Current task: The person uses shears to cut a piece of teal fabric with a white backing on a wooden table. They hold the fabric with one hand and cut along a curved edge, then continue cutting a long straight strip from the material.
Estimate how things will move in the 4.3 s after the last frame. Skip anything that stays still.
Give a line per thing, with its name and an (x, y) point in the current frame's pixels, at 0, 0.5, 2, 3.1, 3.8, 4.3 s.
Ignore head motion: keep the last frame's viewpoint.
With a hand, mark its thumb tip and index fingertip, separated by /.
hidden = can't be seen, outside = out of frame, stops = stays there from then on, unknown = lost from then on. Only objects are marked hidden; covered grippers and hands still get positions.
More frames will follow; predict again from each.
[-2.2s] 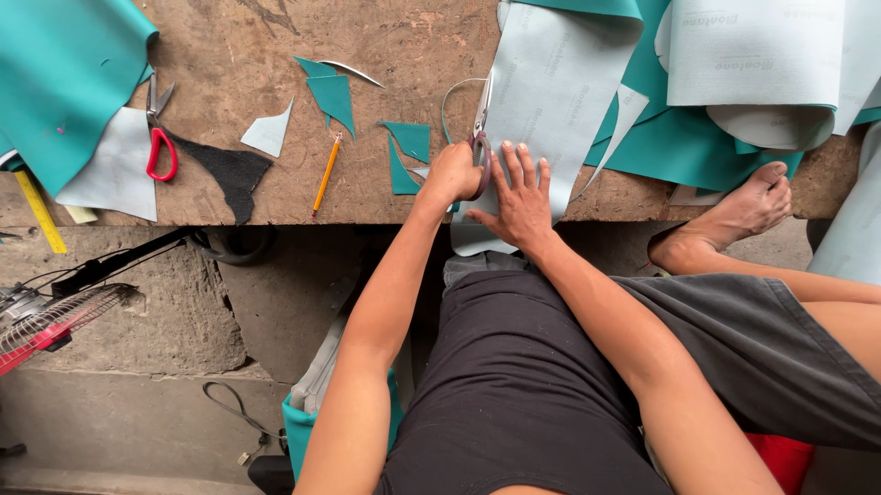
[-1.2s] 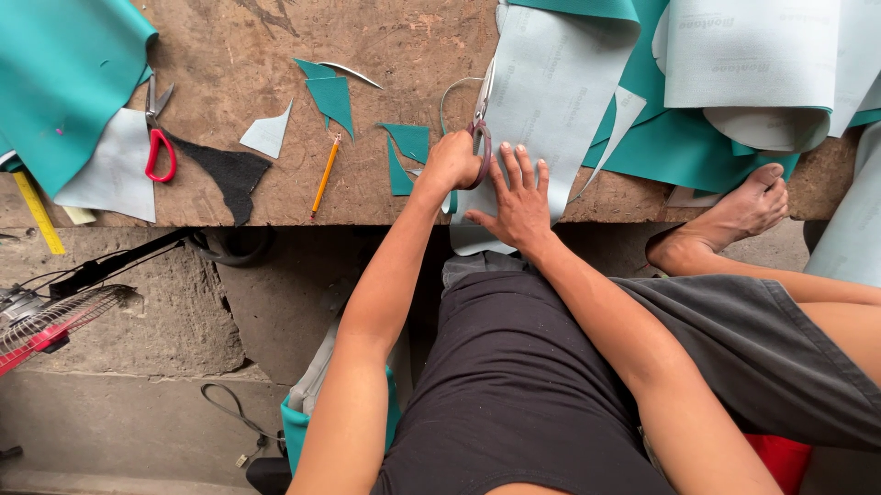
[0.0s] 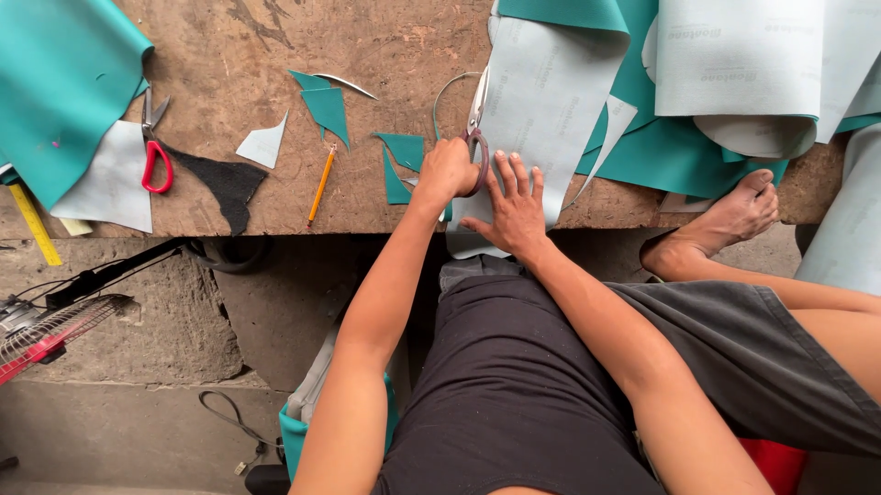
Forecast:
large dark-handled shears: (475, 135) (479, 134) (361, 124) (488, 211) (492, 214) (493, 219)
teal and white fabric piece with rounded end: (544, 110) (545, 112) (616, 68) (574, 70) (577, 75) (577, 81)
left hand: (480, 171)/(460, 163) (491, 167)/(474, 162) (380, 147)/(360, 146) (488, 262)/(470, 234) (479, 261)/(471, 232) (481, 261)/(475, 232)
right hand: (459, 225)/(485, 164) (460, 224)/(485, 164) (516, 148)/(516, 82) (530, 171)/(539, 134) (532, 185)/(543, 113) (534, 186)/(547, 115)

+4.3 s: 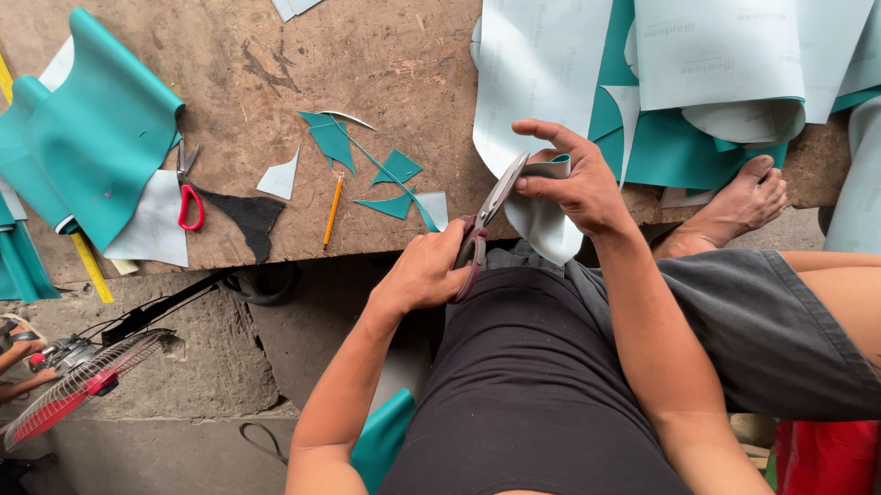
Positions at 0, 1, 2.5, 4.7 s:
large dark-handled shears: (482, 224) (426, 131) (485, 195) (340, 155)
teal and white fabric piece with rounded end: (540, 89) (531, 72) (531, 66) (687, 56)
left hand: (473, 265)/(467, 238) (469, 156)/(447, 139) (461, 238)/(461, 206) (350, 169)/(327, 168)
right hand: (513, 188)/(519, 123) (527, 169)/(527, 159) (525, 166)/(521, 160) outside

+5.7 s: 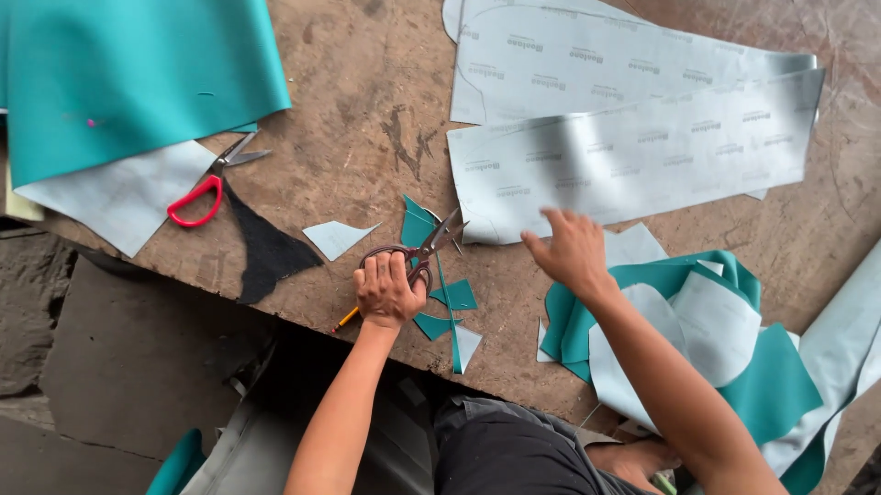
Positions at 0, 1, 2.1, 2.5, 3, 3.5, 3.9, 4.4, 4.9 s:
large dark-handled shears: (424, 252) (428, 249) (491, 298) (507, 296) (494, 287) (448, 368) (460, 402) (457, 397) (452, 405)
long white-backed teal fabric strip: (633, 154) (622, 222) (611, 271) (608, 275) (579, 260) (568, 252) (552, 270) (534, 271) (526, 280)
left hand: (415, 272)/(399, 259) (429, 265)/(409, 252) (481, 317)/(476, 303) (529, 332)/(514, 301) (502, 325)/(492, 301) (480, 395)/(457, 378) (480, 437)/(462, 405) (477, 427)/(459, 405) (467, 436)/(458, 417)
right hand: (520, 234)/(539, 215) (485, 331)/(515, 285) (510, 349)/(553, 329) (524, 337)/(517, 325) (499, 347)/(493, 330) (488, 337)/(488, 325) (461, 348)/(479, 330) (459, 349)/(480, 330) (462, 355)/(482, 338)

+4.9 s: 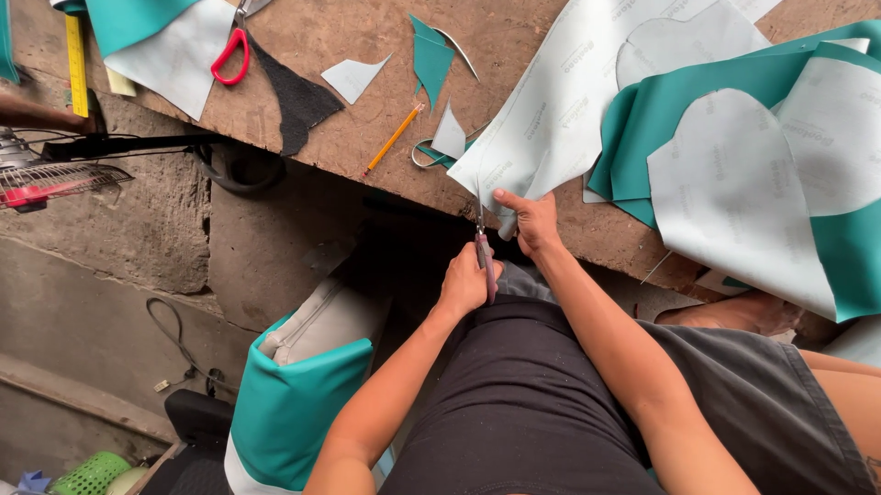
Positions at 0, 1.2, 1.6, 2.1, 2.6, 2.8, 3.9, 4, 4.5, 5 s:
large dark-handled shears: (482, 242) (478, 230) (476, 230) (475, 225) (473, 218) (472, 204) (475, 205) (475, 207) (458, 238) (458, 231)
long white-backed teal fabric strip: (557, 96) (555, 99) (556, 96) (556, 95) (556, 98) (559, 94) (538, 141) stops
left hand: (496, 268)/(491, 257) (484, 259)/(478, 255) (481, 258)/(474, 254) (475, 251)/(470, 247) (474, 241)/(467, 238) (472, 237)/(464, 232) (487, 242)/(481, 231) (484, 244)/(481, 236) (462, 263)/(449, 261) (458, 255)/(443, 252)
right hand: (491, 191)/(517, 180) (495, 201)/(516, 187) (495, 202)/(516, 188) (494, 208)/(515, 193) (494, 210)/(514, 194) (490, 211)/(512, 194) (568, 195)/(593, 171) (524, 192)/(544, 161) (483, 216)/(503, 184) (477, 215)/(499, 182)

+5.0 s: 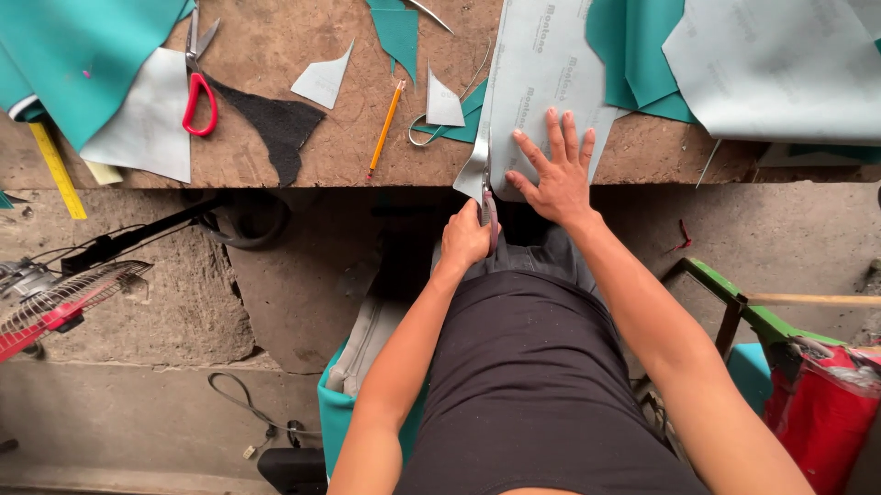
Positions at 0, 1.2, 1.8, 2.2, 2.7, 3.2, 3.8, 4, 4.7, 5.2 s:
large dark-handled shears: (489, 199) (486, 179) (489, 182) (492, 173) (486, 167) (493, 159) (494, 157) (495, 150) (482, 160) (485, 159)
long white-backed teal fabric strip: (544, 69) (549, 26) (549, 13) (551, 18) (549, 8) outside outside outside outside outside
left hand: (497, 223)/(481, 226) (497, 216)/(485, 212) (506, 218)/(495, 214) (499, 207)/(489, 206) (497, 193)/(480, 189) (506, 184)/(489, 182) (506, 186)/(490, 183) (510, 182)/(496, 179) (499, 196)/(484, 189) (499, 185)/(480, 184)
right hand: (503, 175)/(514, 133) (501, 131)/(516, 91) (500, 133)/(517, 91) (497, 133)/(515, 92) (498, 136)/(513, 95) (502, 139)/(516, 92) (503, 143)/(519, 95) (514, 157)/(531, 131) (498, 152)/(501, 136) (507, 133)/(518, 90)

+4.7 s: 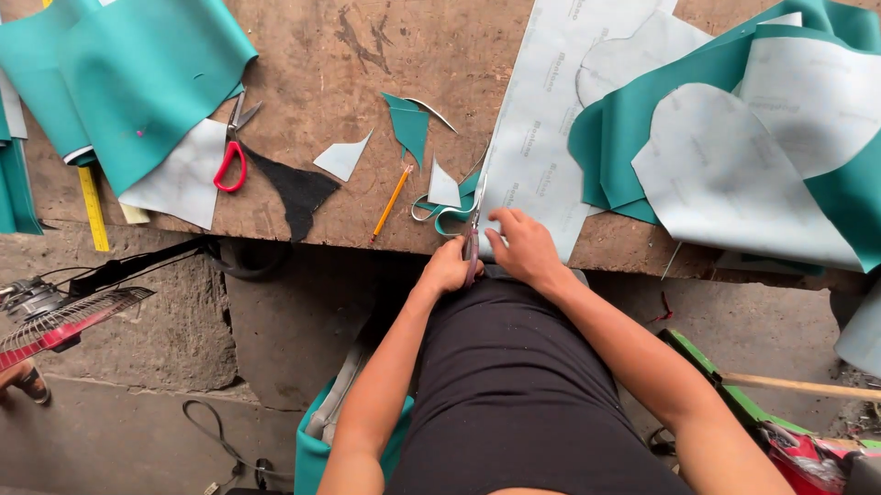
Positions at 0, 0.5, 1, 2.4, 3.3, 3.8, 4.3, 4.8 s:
large dark-handled shears: (472, 237) (475, 236) (476, 237) (480, 214) (482, 194) (484, 187) (485, 173) (488, 165)
long white-backed teal fabric strip: (541, 110) (539, 115) (540, 108) (550, 86) (555, 78) (563, 60) (558, 58) (564, 52)
left hand: (484, 271)/(472, 261) (485, 262)/(469, 256) (483, 264)/(473, 260) (493, 243)/(476, 236) (496, 223)/(477, 221) (494, 222)/(490, 226) (499, 215)/(486, 216) (502, 202)/(490, 204)
right hand: (486, 232)/(489, 218) (495, 217)/(506, 183) (491, 223)/(495, 190) (489, 228)/(496, 191) (488, 229)/(497, 191) (511, 178)/(528, 147) stops

